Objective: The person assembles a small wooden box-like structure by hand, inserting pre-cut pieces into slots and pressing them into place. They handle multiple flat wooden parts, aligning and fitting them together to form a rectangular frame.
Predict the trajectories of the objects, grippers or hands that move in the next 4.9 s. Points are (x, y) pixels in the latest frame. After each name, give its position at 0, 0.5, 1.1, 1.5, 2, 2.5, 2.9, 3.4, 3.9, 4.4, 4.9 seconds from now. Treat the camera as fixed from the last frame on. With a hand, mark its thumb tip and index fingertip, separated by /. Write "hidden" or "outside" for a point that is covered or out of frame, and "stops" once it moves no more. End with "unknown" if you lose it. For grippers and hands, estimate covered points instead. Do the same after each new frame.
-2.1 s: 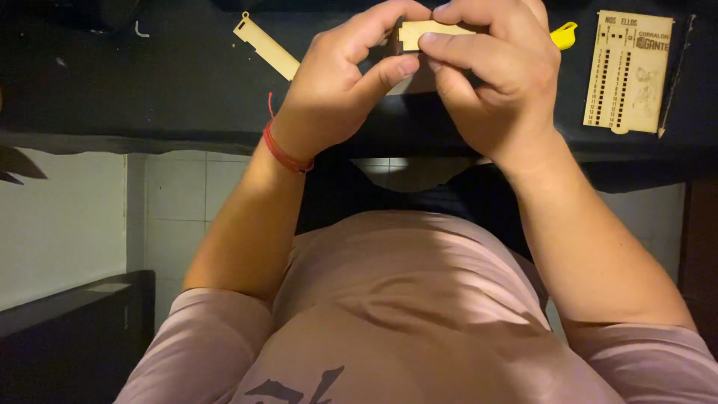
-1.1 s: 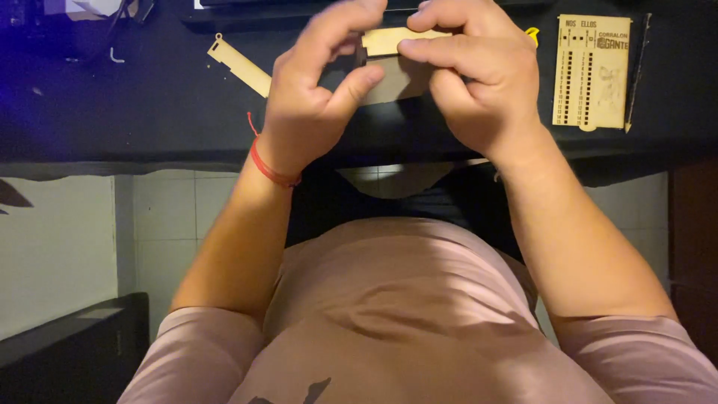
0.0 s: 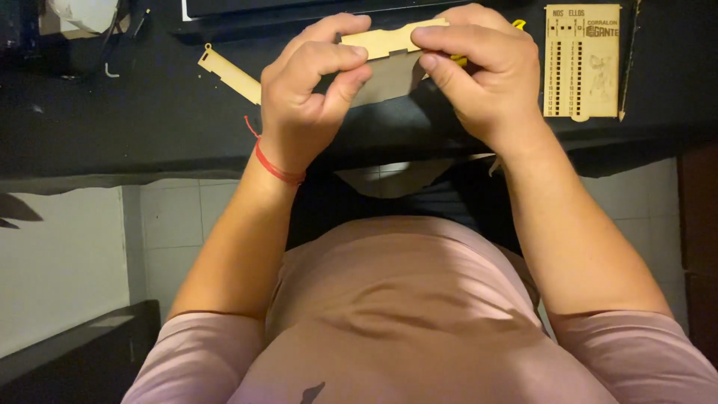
wooden box base with side wall: (388, 76) (385, 61) (395, 59) (395, 55) (392, 56) (394, 56) (391, 63) (391, 76) stops
short wooden strip with curved notch: (395, 39) (396, 5) (400, 5) (396, 3) (395, 6) (398, 4) (394, 12) (396, 44) stops
left hand: (367, 63)/(359, 56) (376, 40)/(365, 19) (375, 36)/(365, 23) (372, 31)/(359, 18) (377, 41)/(353, 23) (378, 35)/(361, 24) (376, 42)/(362, 31) (376, 75)/(360, 21) (372, 74)/(355, 19) (369, 69)/(378, 57) (368, 73)/(372, 63)
right hand: (423, 51)/(418, 35) (424, 24)/(424, 6) (429, 29)/outside (443, 8)/outside (440, 4)/outside (445, 4)/outside (419, 22)/(412, 10) (418, 51)/(418, 38) (419, 52)/(410, 49) (413, 58)/(411, 49) (417, 65)/(435, 3)

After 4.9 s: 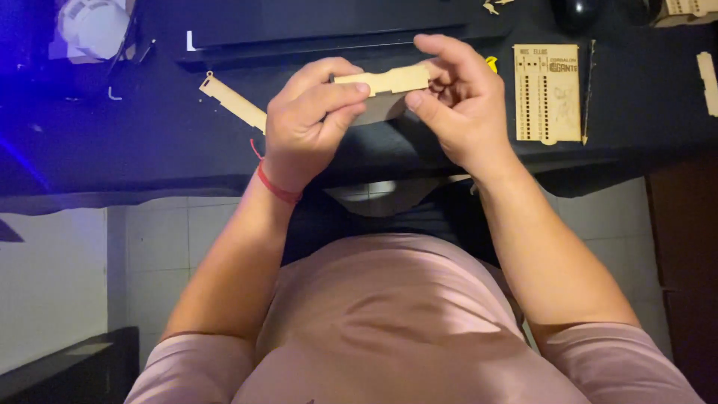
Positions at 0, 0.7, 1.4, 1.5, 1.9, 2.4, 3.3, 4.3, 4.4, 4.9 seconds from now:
wooden box base with side wall: (381, 107) (348, 106) (350, 124) (349, 124) (352, 123) (351, 121) (354, 109) (362, 119) stops
short wooden strip with curved notch: (383, 81) (365, 145) (358, 155) (357, 154) (359, 151) (362, 148) (369, 149) (361, 164) stops
short wooden end strip: (708, 83) (708, 83) (708, 83) (708, 83) (708, 83) (708, 83) (708, 83) (437, 62) (398, 59) (325, 77)
left hand: (362, 102)/(366, 94) (334, 151)/(351, 121) (347, 166)/(343, 125) (346, 165)/(338, 127) (351, 163)/(339, 126) (353, 159)/(342, 133) (350, 164)/(356, 125) (350, 168)/(343, 142) (352, 168)/(337, 147) (353, 171)/(340, 149)
right hand: (405, 96)/(420, 44) (388, 134)/(381, 133) (360, 148)/(365, 144) (359, 149)/(366, 144) (363, 148)/(371, 144) (358, 149)/(370, 137) (392, 145)/(389, 131) unknown

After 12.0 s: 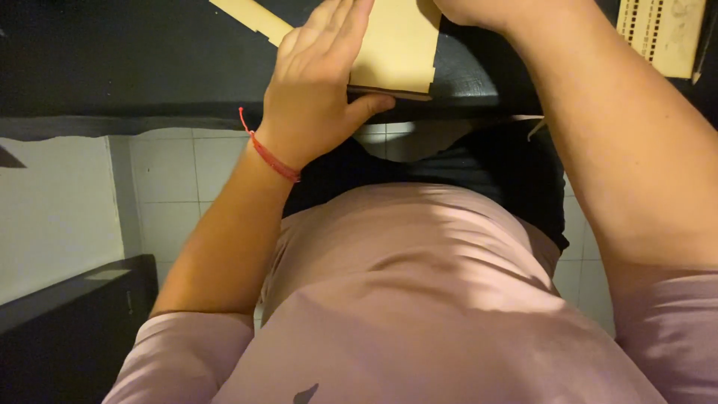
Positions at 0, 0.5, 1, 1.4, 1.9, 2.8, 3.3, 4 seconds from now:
wooden box base with side wall: (395, 40) (397, 34) (397, 37) (399, 24) stops
left hand: (392, 107)/outside (390, 109)/outside (392, 117)/outside (410, 98)/outside (379, 109)/outside (364, 32)/outside (350, 40)/outside (343, 90)/(372, 66)

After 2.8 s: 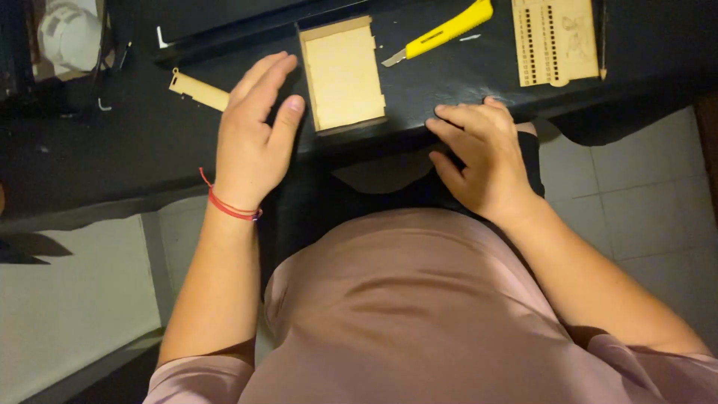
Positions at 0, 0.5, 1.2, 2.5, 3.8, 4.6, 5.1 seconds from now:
wooden box base with side wall: (343, 76) (343, 76) (344, 78) (345, 77) (335, 94) (310, 129) (328, 119)
short wooden strip with curved notch: (351, 126) (351, 126) (353, 127) (353, 126) (343, 149) (336, 175) (344, 185)
short wooden end strip: (335, 28) (335, 28) hidden (332, 35) hidden (281, 51) (304, 35)
left hand: (296, 96)/(295, 62) (293, 103)/(291, 72) (302, 140)/(319, 117) (297, 147)/(303, 77) (315, 150)/(296, 109) (292, 154)/(274, 173) (296, 171)/(290, 161)
right hand: (434, 153)/(431, 126) (430, 152)/(427, 123) (352, 129)/(353, 128) (354, 128)/(356, 126) unknown

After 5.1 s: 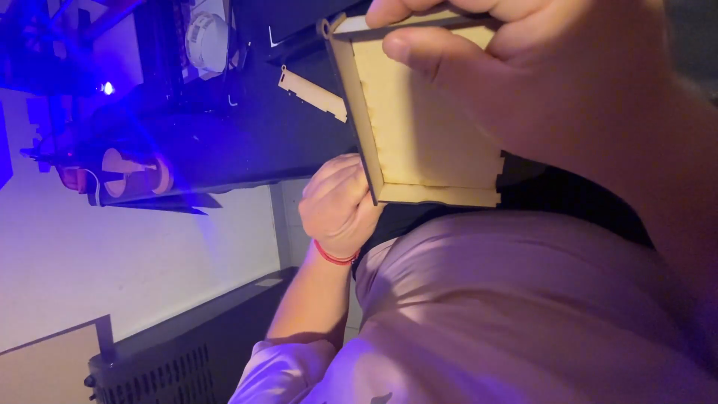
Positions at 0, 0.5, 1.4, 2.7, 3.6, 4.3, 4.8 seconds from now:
wooden box base with side wall: (426, 118) (431, 100) (424, 94) (391, 113) (408, 131) (401, 150) (396, 156)
short wooden strip with curved notch: (438, 196) (427, 183) (434, 63) (438, 24) (467, 67) (409, 113) (413, 114)
short wooden end strip: (404, 22) outside hidden hidden hidden hidden hidden
left hand: (386, 176)/(381, 165) (385, 162)/(373, 147) (380, 101)/(368, 32) (376, 128)/(370, 57) (406, 142)/(389, 81) (387, 151)/(377, 85) (382, 152)/(371, 83)
right hand: (405, 30)/(394, 8) (439, 3)/outside (397, 99)/(412, 102) (443, 47)/outside (476, 76)/(492, 107) (415, 116)/(417, 94) (416, 120)/(423, 94)

